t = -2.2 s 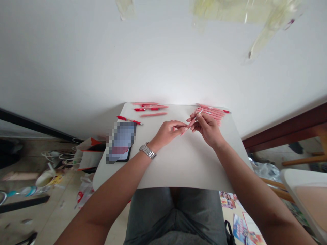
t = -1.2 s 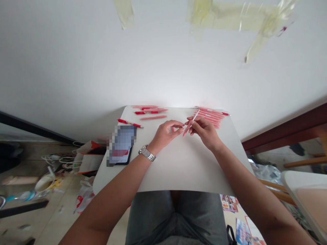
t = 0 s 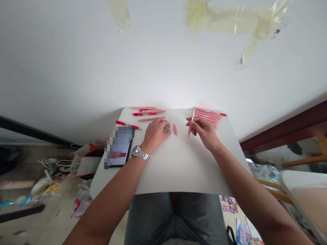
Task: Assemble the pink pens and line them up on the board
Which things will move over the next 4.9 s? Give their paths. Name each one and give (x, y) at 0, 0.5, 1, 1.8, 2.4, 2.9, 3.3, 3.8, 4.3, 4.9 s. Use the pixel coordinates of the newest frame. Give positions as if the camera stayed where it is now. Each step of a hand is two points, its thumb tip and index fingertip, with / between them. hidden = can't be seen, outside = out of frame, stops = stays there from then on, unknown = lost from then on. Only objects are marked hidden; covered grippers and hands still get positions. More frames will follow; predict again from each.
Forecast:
pink pen barrel with white refill: (191, 125) (192, 124) (192, 125) (193, 125) (193, 125) (192, 125) (192, 125) (191, 126) (187, 131) (183, 134)
left hand: (168, 130)/(169, 128) (168, 130)/(171, 129) (168, 130)/(171, 129) (160, 121)/(161, 121) (169, 132)/(168, 131) (165, 124)/(166, 123) (168, 133)/(165, 133) (168, 131)/(167, 134) (168, 119)/(166, 120) (168, 122)/(167, 121)
right hand: (192, 122)/(188, 121) (192, 121)/(188, 121) (192, 121)/(188, 121) (193, 121)/(189, 122) (192, 121)/(189, 122) (192, 121)/(189, 123) (192, 121)/(189, 123) (191, 122)/(187, 123) (186, 127)/(182, 128) (181, 131)/(178, 131)

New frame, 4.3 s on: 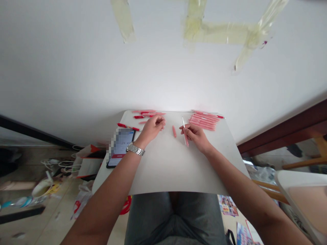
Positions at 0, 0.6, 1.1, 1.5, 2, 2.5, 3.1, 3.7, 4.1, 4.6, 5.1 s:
pink pen barrel with white refill: (185, 133) (181, 135) (180, 132) (180, 132) (180, 132) (180, 132) (180, 133) (181, 132) (182, 130) (185, 126) (185, 126)
left hand: (167, 121)/(165, 122) (167, 124)/(166, 123) (168, 125)/(166, 122) (167, 124)/(165, 122) (172, 128)/(170, 125) (172, 128)/(171, 127) (172, 128)/(170, 126) (171, 128)/(170, 125) (172, 127)/(171, 127) (165, 130)/(161, 121) (160, 129)/(155, 121)
right hand: (184, 129)/(180, 130) (179, 132)/(177, 133) (178, 132)/(176, 132) (179, 132)/(176, 131) (178, 133)/(176, 131) (178, 133)/(179, 133) (178, 134)/(179, 134) (179, 133)/(179, 132) (179, 131)/(180, 131) (183, 128)/(184, 128) (184, 128)/(185, 128)

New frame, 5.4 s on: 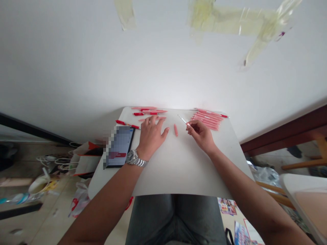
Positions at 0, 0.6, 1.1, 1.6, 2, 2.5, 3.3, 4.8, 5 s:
pink pen barrel with white refill: (188, 125) (188, 125) (188, 125) (188, 125) (187, 125) (186, 127) (185, 129) stops
short pink pen tip section: (176, 130) (176, 131) (174, 129) (171, 124) (167, 120) (166, 120) (166, 119) (175, 125) (175, 125)
left hand: (168, 128)/(167, 120) (175, 133)/(179, 128) (175, 131)/(176, 129) (169, 128)/(174, 123) (169, 122)/(169, 118) (166, 119)/(163, 120) (164, 119)/(162, 119) (178, 129)/(178, 130) (177, 128)/(177, 128)
right hand: (188, 127)/(188, 127) (187, 126)/(187, 126) (187, 127)/(187, 127) (187, 127)/(187, 127) (187, 127)/(187, 127) (186, 129)/(186, 129) (184, 130)/(185, 131) (182, 132)/(183, 131) (182, 132)/(183, 131)

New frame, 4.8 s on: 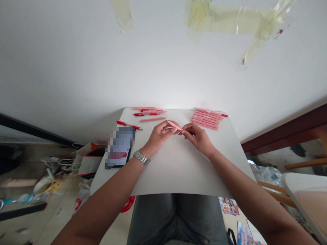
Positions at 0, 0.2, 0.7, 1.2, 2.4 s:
short pink pen tip section: (174, 125) (174, 125) (173, 125) (173, 124) (167, 120)
left hand: (178, 129)/(177, 129) (177, 128)/(177, 128) (177, 129)/(177, 127) (177, 128)/(178, 126) (170, 122)/(171, 122)

